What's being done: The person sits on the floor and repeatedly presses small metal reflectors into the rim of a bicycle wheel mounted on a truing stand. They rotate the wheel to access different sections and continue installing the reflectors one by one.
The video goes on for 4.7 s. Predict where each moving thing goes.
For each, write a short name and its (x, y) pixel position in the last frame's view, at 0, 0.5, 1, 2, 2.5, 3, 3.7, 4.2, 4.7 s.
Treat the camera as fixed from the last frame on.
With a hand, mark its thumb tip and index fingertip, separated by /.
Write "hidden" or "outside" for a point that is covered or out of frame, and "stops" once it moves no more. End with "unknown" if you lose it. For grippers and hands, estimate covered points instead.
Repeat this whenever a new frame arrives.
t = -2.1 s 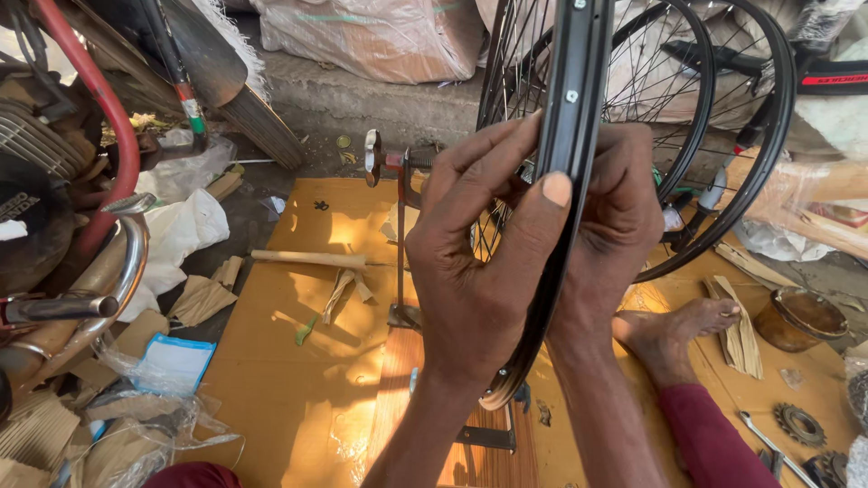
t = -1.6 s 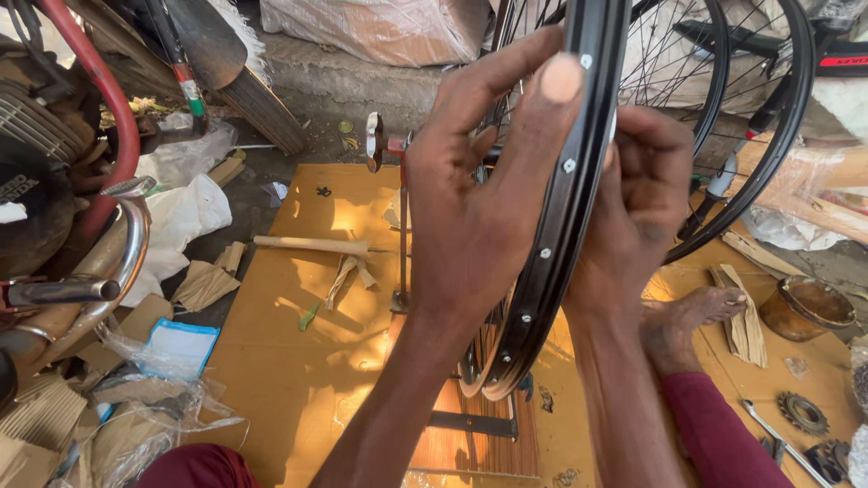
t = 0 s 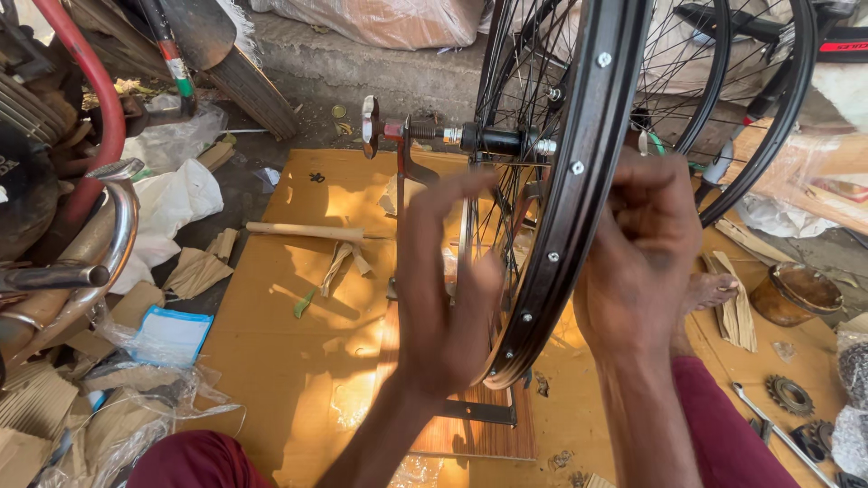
black spoked bicycle wheel: (575, 176) (585, 115) (601, 101) (487, 257) (489, 270) (495, 276) (501, 277) (503, 277) (510, 277)
round silver spoke wrench: hidden hidden hidden (595, 394) (566, 424) (555, 430) (549, 434) stops
left hand: (485, 253)/(481, 191) (574, 158)/(561, 85) (571, 158)/(566, 90) (391, 328)/(431, 344) (459, 371)/(443, 327) (478, 369)/(450, 343) (483, 367)/(465, 349) stops
right hand: (572, 183)/(596, 180) (578, 164)/(579, 160) (564, 133)/(584, 143) (597, 401)/(596, 407) (562, 436)/(564, 440) (552, 442)/(555, 449) (544, 445)/(547, 455) stops

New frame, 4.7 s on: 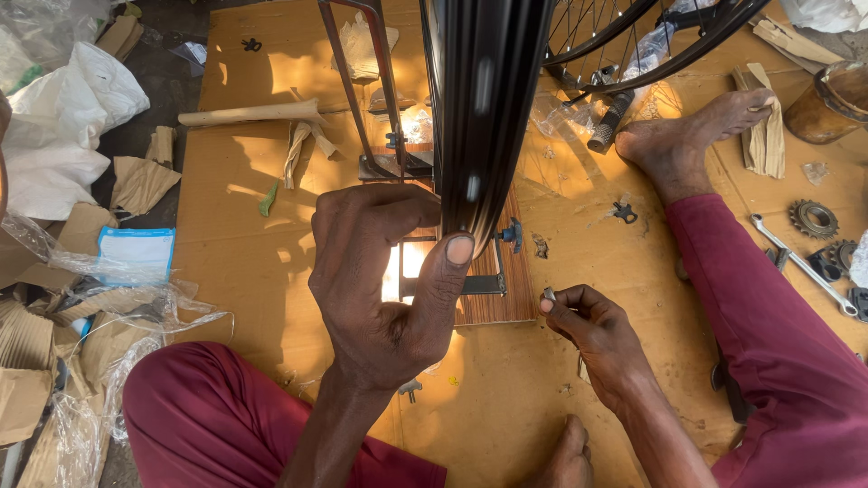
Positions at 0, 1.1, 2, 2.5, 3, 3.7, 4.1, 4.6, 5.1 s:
black spoked bicycle wheel: (481, 122) (578, 58) (593, 46) (589, 34) (547, 19) (515, 34) (519, 21) outside outside
round silver spoke wrench: (548, 294) (566, 285) (560, 288) (552, 296) (562, 277) (540, 136) outside outside outside
left hand: (462, 234)/(437, 221) (512, 139)/(504, 158) (539, 206)/(501, 198) (532, 202)/(491, 215) (474, 232)/(452, 200) (457, 258)/(457, 242) (477, 228)/(469, 196) (504, 198)/(497, 194) (503, 199)/(498, 201)
right hand: (544, 303)/(549, 312) (564, 292)/(568, 295) (558, 297)/(561, 303) (549, 304)/(559, 312) (559, 290)/(561, 283) (511, 172)/(532, 97) outside outside outside

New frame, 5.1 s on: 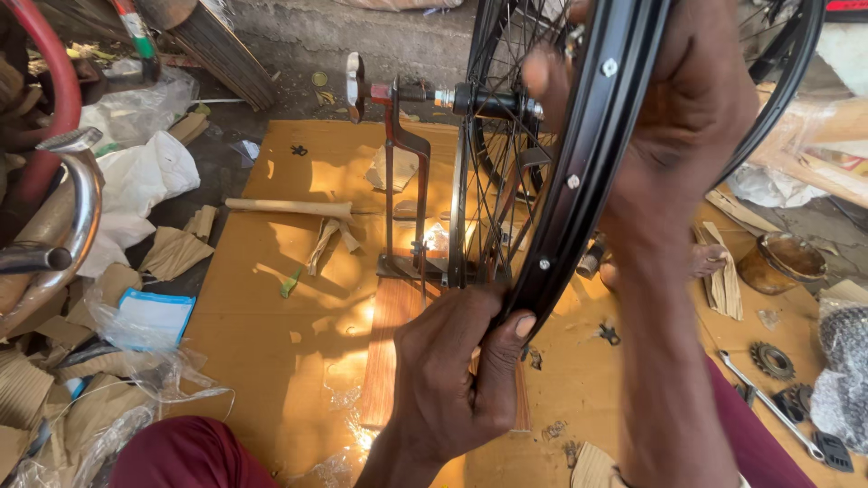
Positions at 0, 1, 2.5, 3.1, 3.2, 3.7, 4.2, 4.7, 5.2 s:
black spoked bicycle wheel: (580, 163) (597, 112) (594, 124) (595, 126) (600, 127) (586, 125) (589, 125) (588, 133) (587, 121)
round silver spoke wrench: (574, 41) hidden (561, 111) (561, 130) (559, 123) (554, 128) (549, 133) (545, 138) (569, 23)
left hand: (520, 315)/(514, 316) (540, 301)/(513, 255) (530, 304)/(511, 264) (525, 303)/(518, 314) (524, 298)/(517, 310) (545, 275)/(521, 252) (533, 292)/(527, 292) (532, 292)/(524, 296) (559, 215)/(551, 206)
right hand: (548, 76)/(611, 100) (593, 160)/(620, 82) (574, 149)/(590, 126) (538, 152)/(569, 104) (533, 130)/(608, 130) (598, 76)/(619, 79) (596, 117)/(550, 123) (546, 135)/(594, 151) (617, 51)/(606, 63)

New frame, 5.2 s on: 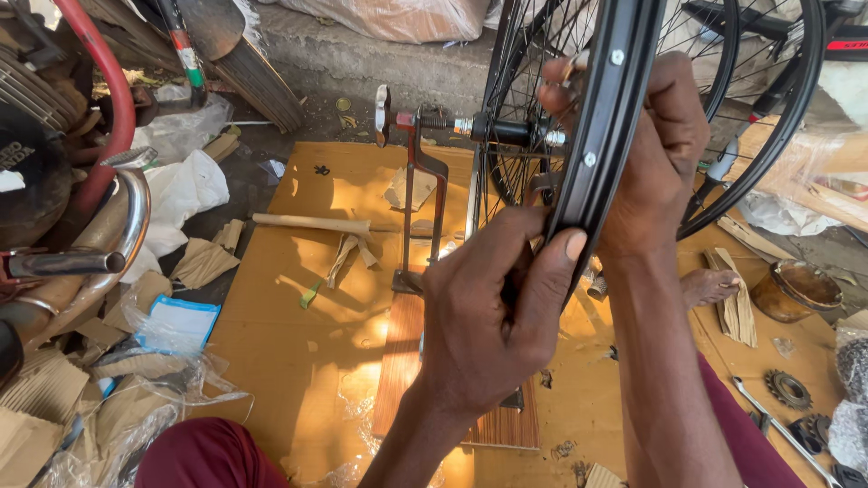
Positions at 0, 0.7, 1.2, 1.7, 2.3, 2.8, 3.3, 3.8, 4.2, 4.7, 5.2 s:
black spoked bicycle wheel: (594, 149) (601, 162) (597, 162) (570, 240) (560, 276) (578, 248) (586, 242) (600, 230) (602, 231) (607, 232) (611, 212)
round silver spoke wrench: (579, 62) (573, 143) (563, 140) (630, 242) (540, 422) (523, 436) stops
left hand: (568, 234)/(561, 226) (552, 293)/(546, 291) (550, 294)/(543, 296) (467, 327)/(467, 328) (503, 289)/(498, 270) (579, 312)/(525, 296) (583, 306)/(518, 311) (594, 304)/(535, 313) (597, 302)/(535, 314) (586, 300)/(541, 313) (604, 273)/(550, 268)
right hand: (623, 88)/(613, 98) (568, 156)/(585, 128) (557, 142)/(600, 151) (607, 250)/(619, 257) (530, 428)/(544, 435) (510, 443)/(521, 447) (509, 444)/(522, 446) (512, 445)/(529, 446) (511, 444)/(530, 445) (511, 444)/(529, 449) (511, 446)/(530, 454)

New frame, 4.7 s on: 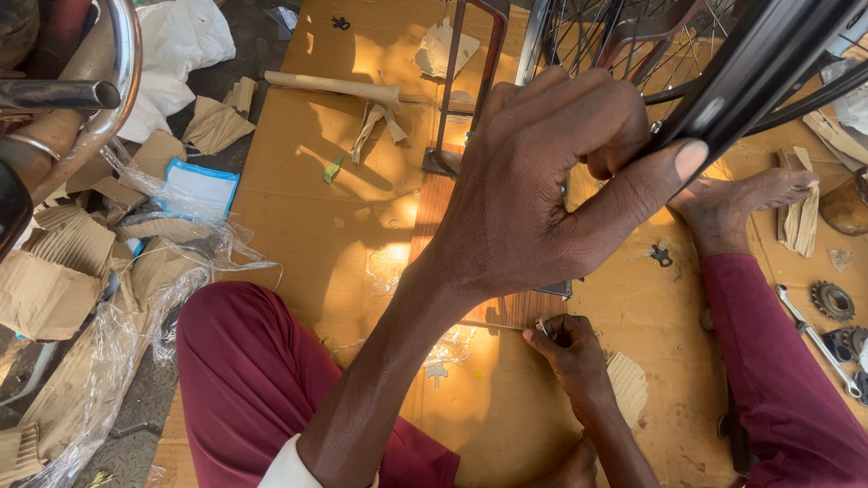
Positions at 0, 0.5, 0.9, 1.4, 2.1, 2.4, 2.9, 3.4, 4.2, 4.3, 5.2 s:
black spoked bicycle wheel: (743, 75) (780, 31) (772, 39) (684, 101) (570, 98) (604, 92) (692, 31) (700, 32) outside (720, 10) outside
round silver spoke wrench: (541, 327) (543, 326) (542, 326) (564, 304) (605, 203) (618, 183) outside outside outside outside outside
left hand: (689, 169)/(617, 187) (750, 120)/(648, 126) (763, 100)/(682, 129) (558, 162)/(552, 170) (497, 258)/(500, 245) (505, 258)/(503, 248) (573, 229)/(564, 219) (582, 221)/(557, 239) (608, 201)/(602, 159) (600, 205)/(598, 172) (640, 200)/(587, 125)
right hand: (529, 330)/(546, 336) (528, 332)/(546, 340) (527, 331)/(544, 340) (567, 311)/(559, 320) (581, 231)/(637, 183) (586, 210)/(631, 161) outside outside outside outside outside

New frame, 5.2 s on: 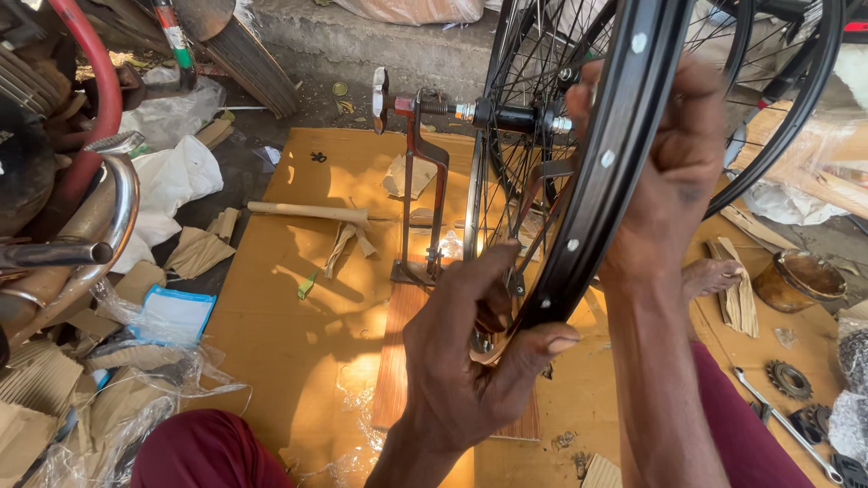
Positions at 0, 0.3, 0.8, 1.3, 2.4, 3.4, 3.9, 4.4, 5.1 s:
round silver spoke wrench: (584, 117) (582, 126) (586, 100) (589, 100) hidden (570, 141) (568, 140) (580, 123) hidden
left hand: (562, 319)/(512, 256) (540, 309)/(534, 295) (540, 310)/(528, 322) (546, 306)/(533, 264) (561, 278)/(536, 261) (549, 304)/(541, 277) (556, 292)/(549, 278) (560, 281)/(548, 291) (551, 292)/(538, 304)
right hand: (607, 105)/(630, 83) (629, 97)/(588, 106) (582, 134)/(610, 113) (599, 115)/(617, 97) (607, 81)/(631, 81) (570, 139)/(599, 132) (604, 150)/(582, 153) (564, 150)/(625, 125) (584, 164)/(630, 177)

